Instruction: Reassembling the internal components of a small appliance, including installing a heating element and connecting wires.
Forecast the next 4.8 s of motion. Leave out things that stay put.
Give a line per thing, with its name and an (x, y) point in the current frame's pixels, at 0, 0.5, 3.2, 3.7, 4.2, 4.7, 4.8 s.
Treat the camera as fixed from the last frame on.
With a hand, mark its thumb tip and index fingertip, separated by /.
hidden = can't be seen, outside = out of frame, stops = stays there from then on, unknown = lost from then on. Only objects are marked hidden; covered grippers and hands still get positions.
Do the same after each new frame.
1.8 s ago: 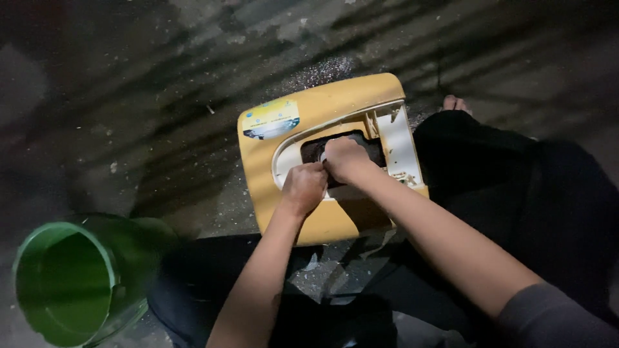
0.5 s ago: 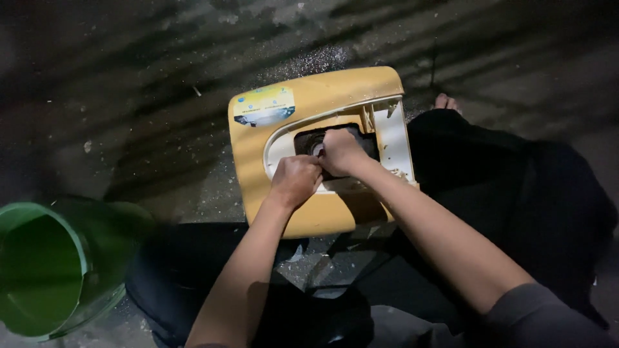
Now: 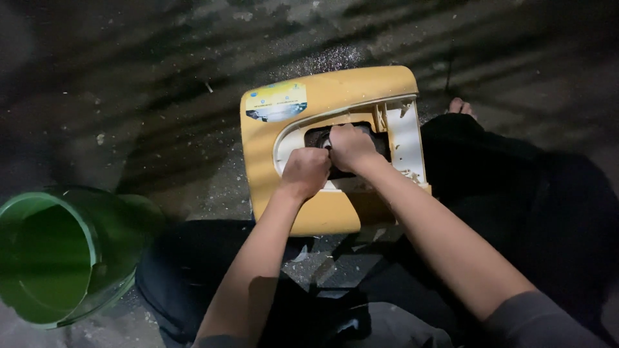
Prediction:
small brass-colored metal bracket: hidden hidden (512, 257) (552, 257) (450, 204) (336, 144) (335, 145)
right hand: (334, 155)/(343, 149) (329, 152)/(341, 150) (507, 264)/(514, 269) (551, 265)/(553, 267) unknown

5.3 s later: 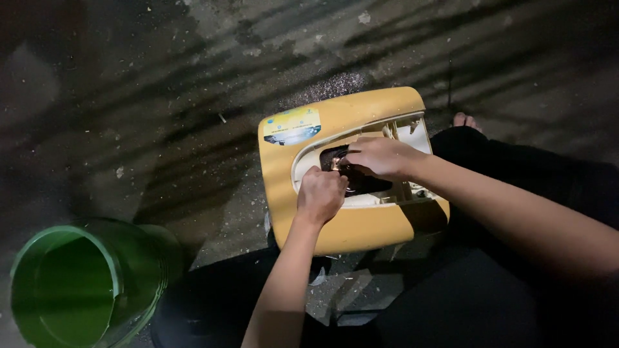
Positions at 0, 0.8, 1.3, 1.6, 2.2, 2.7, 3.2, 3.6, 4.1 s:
small brass-colored metal bracket: (339, 164) (351, 165) (347, 162) (348, 170) stops
left hand: (340, 181)/(340, 191) (344, 181)/(340, 193) (344, 178)/(337, 194) (346, 178)/(341, 193) (343, 181)/(338, 193) (346, 183)/(341, 191) (339, 180)/(342, 168) stops
right hand: (355, 167)/(358, 164) (373, 162)/(375, 156) (357, 171)/(371, 165) (361, 181)/(369, 169) (365, 184)/(367, 177) (359, 192)/(364, 179) (363, 188)/(365, 181) stops

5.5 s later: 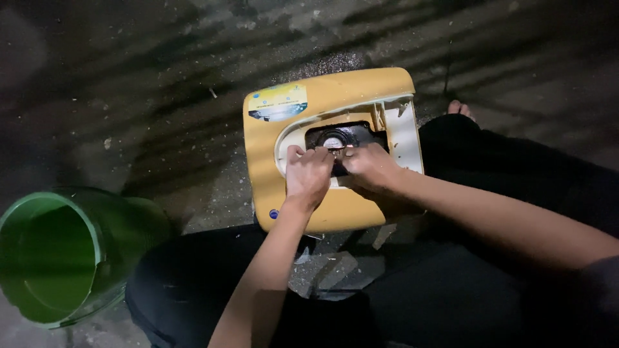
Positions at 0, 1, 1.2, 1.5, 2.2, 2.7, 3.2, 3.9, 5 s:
right hand: (348, 167)/(348, 165) (377, 128)/(375, 125) (402, 77)/(398, 70) (380, 120)/(377, 109) (364, 134)/(363, 135) (370, 134)/(375, 137) (339, 160)/(345, 153) (344, 150)/(344, 149) (343, 157)/(348, 155)

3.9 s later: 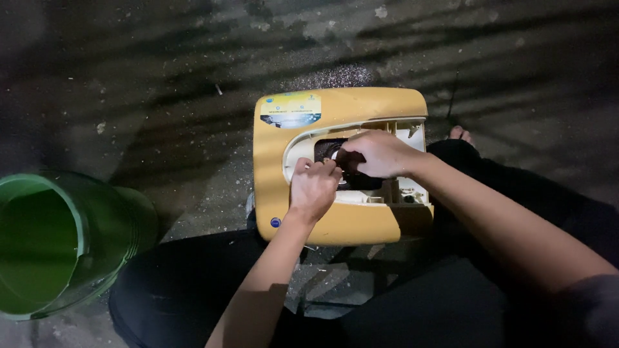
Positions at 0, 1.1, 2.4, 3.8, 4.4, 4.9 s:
right hand: (354, 164)/(354, 163) (353, 171)/(357, 169) (348, 175)/(355, 178) (353, 165)/(359, 167) stops

